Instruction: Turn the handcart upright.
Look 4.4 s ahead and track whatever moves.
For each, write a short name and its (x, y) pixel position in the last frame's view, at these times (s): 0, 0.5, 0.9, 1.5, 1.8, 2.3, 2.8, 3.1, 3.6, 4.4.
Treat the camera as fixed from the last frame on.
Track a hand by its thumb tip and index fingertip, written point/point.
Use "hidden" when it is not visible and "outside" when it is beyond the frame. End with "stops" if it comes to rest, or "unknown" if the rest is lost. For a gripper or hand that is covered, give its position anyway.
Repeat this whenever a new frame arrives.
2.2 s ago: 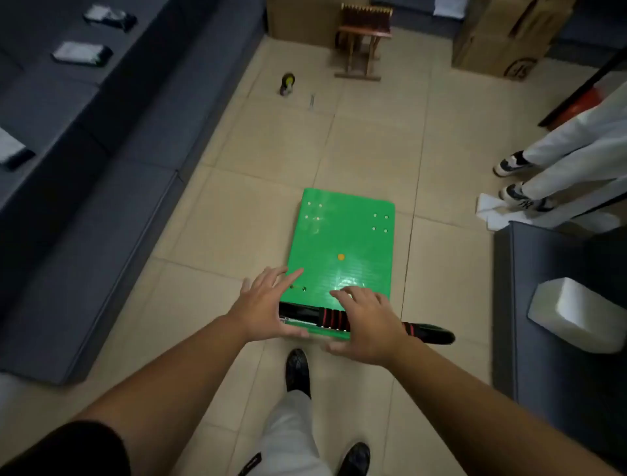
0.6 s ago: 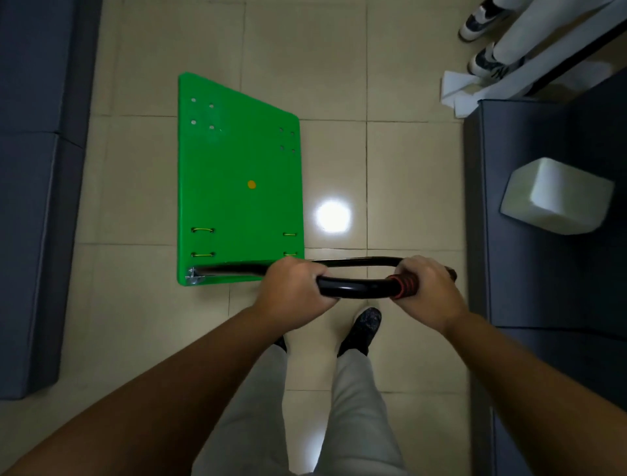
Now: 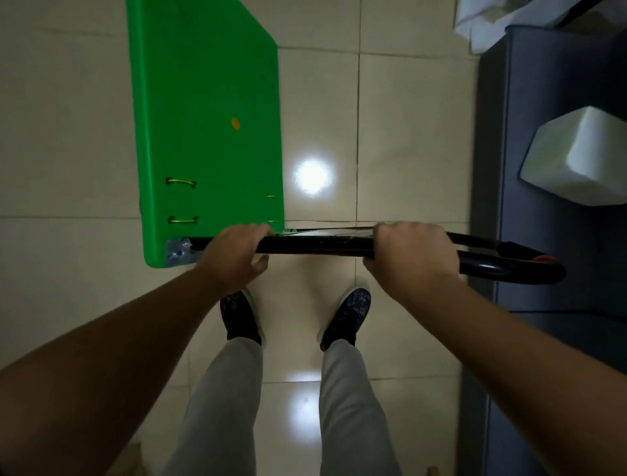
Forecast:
green handcart with black handle: (225, 133) (197, 117) (159, 118) (139, 82) (146, 71) (146, 71) (146, 71) (136, 78) (180, 131) (174, 53)
left hand: (271, 263)/(271, 248) (264, 246)/(247, 249) (219, 254)/(208, 254) (190, 227)/(188, 207) (163, 7)/(134, 34) outside outside outside outside outside
right hand: (375, 244)/(386, 244) (349, 260)/(362, 259) (301, 261)/(314, 264) (297, 216)/(299, 166) outside outside outside outside outside outside

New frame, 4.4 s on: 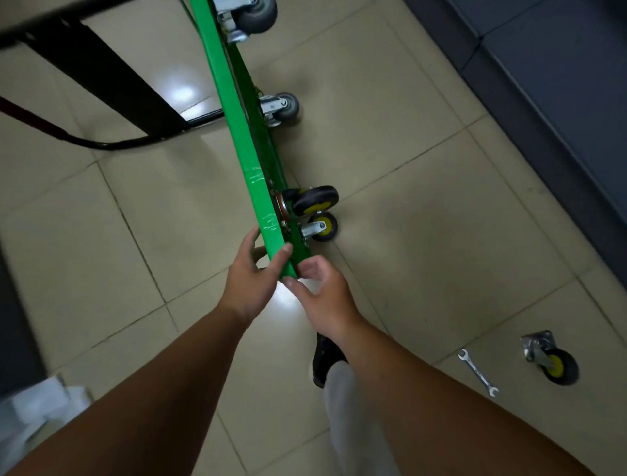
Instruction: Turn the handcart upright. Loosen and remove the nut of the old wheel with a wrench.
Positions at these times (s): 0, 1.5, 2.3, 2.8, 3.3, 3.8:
green handcart with black handle: (245, 137) (323, 259) (357, 279) (379, 293) (378, 304) (370, 319)
left hand: (293, 250)/(270, 224) (461, 444)/(426, 394) outside/(478, 463) outside outside/(508, 465) outside/(509, 453)
right hand: (283, 277)/(294, 271) outside/(474, 460) outside outside (486, 408)/(482, 379) (475, 391)/(483, 380)

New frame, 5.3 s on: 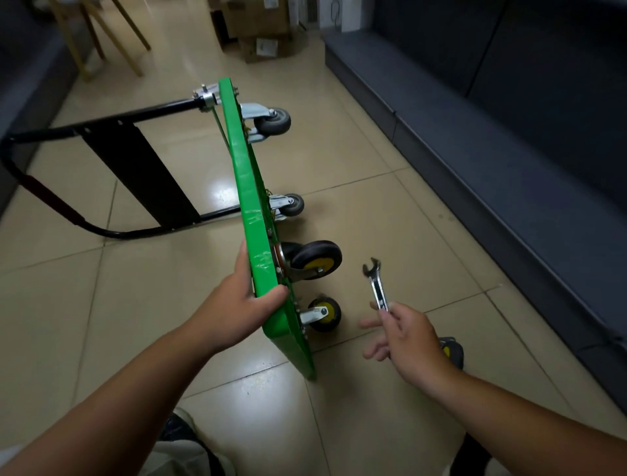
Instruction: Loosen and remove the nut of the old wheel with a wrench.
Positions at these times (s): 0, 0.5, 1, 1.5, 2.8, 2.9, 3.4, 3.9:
green handcart with black handle: (255, 206) (266, 231) (272, 223) (277, 222) (277, 225) (277, 225) (279, 227) (283, 231)
silver open-end wrench: (382, 302) (365, 344) (360, 338) (349, 334) (322, 330) (321, 330) (320, 332) (310, 321)
left hand: (287, 288)/(263, 229) (292, 334)/(275, 267) (327, 327)/(287, 257) (308, 295)/(278, 246) (309, 290)/(285, 244) (308, 291)/(286, 246) (327, 323)/(302, 259) (323, 319)/(300, 260)
right hand: (381, 313)/(368, 317) (367, 346)/(362, 348) (363, 333)/(364, 346) (354, 332)/(346, 336) (332, 333)/(321, 330) (329, 330)/(320, 333) (325, 338)/(316, 337) (316, 325)/(320, 331)

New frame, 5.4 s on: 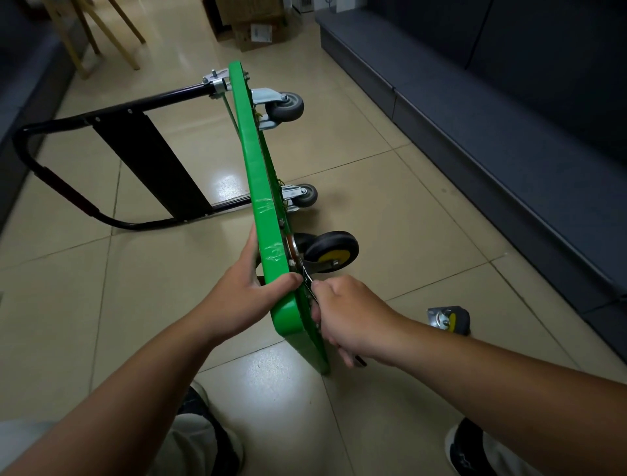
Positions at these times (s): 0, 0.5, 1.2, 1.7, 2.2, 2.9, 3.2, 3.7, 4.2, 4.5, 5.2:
green handcart with black handle: (265, 191) (265, 190) (263, 191) (264, 188) (264, 169) (266, 183) (265, 188) (259, 187) stops
silver open-end wrench: (321, 304) (320, 308) (318, 313) (309, 315) (307, 293) (326, 305) (346, 309) (320, 283) (310, 294) (315, 289) (327, 289)
left hand: (301, 274)/(280, 216) (281, 244)/(266, 208) (280, 245)/(266, 209) (278, 247)/(272, 213) (303, 267)/(284, 219) (312, 272)/(289, 218) (286, 242)/(282, 213) (281, 244)/(272, 204) (281, 247)/(269, 211) (282, 246)/(273, 208) (281, 244)/(260, 201)

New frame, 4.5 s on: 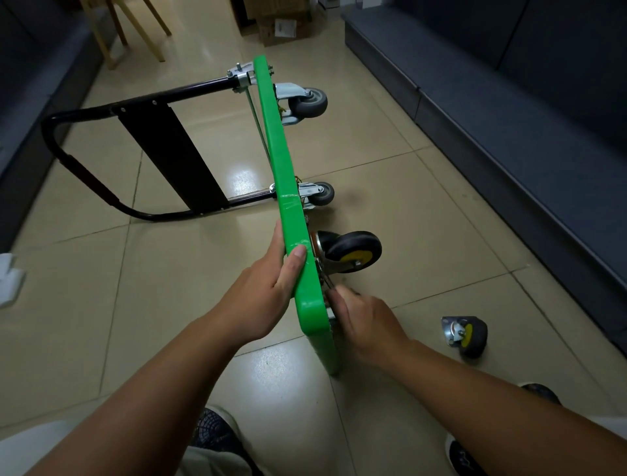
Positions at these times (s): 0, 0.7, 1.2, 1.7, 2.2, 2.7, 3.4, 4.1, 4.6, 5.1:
silver open-end wrench: (331, 292) (346, 294) (339, 300) (337, 301) (347, 293) (335, 303) (388, 343) (337, 307) (337, 307) (328, 301)
left hand: (303, 246)/(294, 207) (302, 244)/(283, 200) (301, 244)/(288, 203) (306, 246)/(298, 203) (310, 249)/(296, 203) (305, 251)/(290, 206) (330, 269)/(294, 202) (317, 273)/(290, 204) (321, 271)/(290, 203) (316, 280)/(286, 204)
right hand: (328, 314)/(329, 306) (331, 268)/(347, 300) (323, 275)/(327, 317) (340, 318)/(339, 311) (333, 266)/(337, 307) (320, 284)/(319, 303) (374, 311)/(386, 356) (326, 273)/(325, 312) (322, 284)/(317, 306) (321, 288)/(319, 309)

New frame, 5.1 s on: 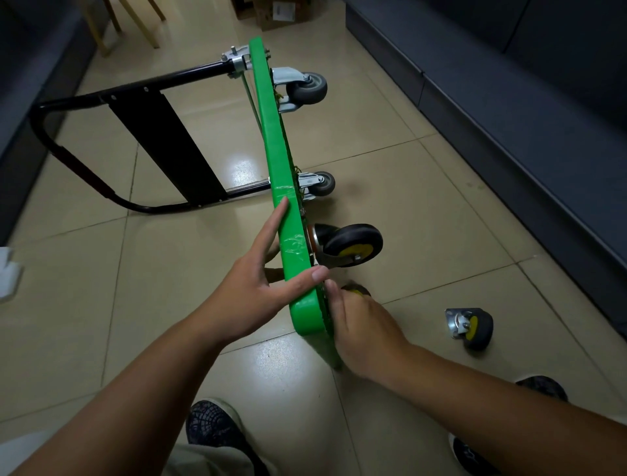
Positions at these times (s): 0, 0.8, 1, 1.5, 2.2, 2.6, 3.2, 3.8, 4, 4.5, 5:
silver open-end wrench: (331, 294) (364, 286) (348, 285) (327, 284) (382, 339) (345, 290) (329, 286) (386, 307) (348, 297) (339, 302) (338, 287)
left hand: (319, 273)/(285, 192) (328, 275)/(290, 190) (325, 275)/(289, 189) (323, 275)/(284, 194) (323, 274)/(284, 189) (326, 288)/(289, 192) (324, 288)/(286, 194) (330, 291)/(291, 191) (330, 292)/(291, 192) (327, 283)/(288, 193) (331, 278)/(293, 188)
right hand: (324, 282)/(321, 303) (345, 255)/(354, 296) (328, 256)/(336, 298) (318, 283)/(316, 291) (369, 307)/(373, 344) (333, 266)/(325, 298) (317, 308)/(318, 284) (380, 295)/(365, 274) (344, 285)/(333, 261) (338, 298)/(323, 269) (346, 295)/(335, 261)

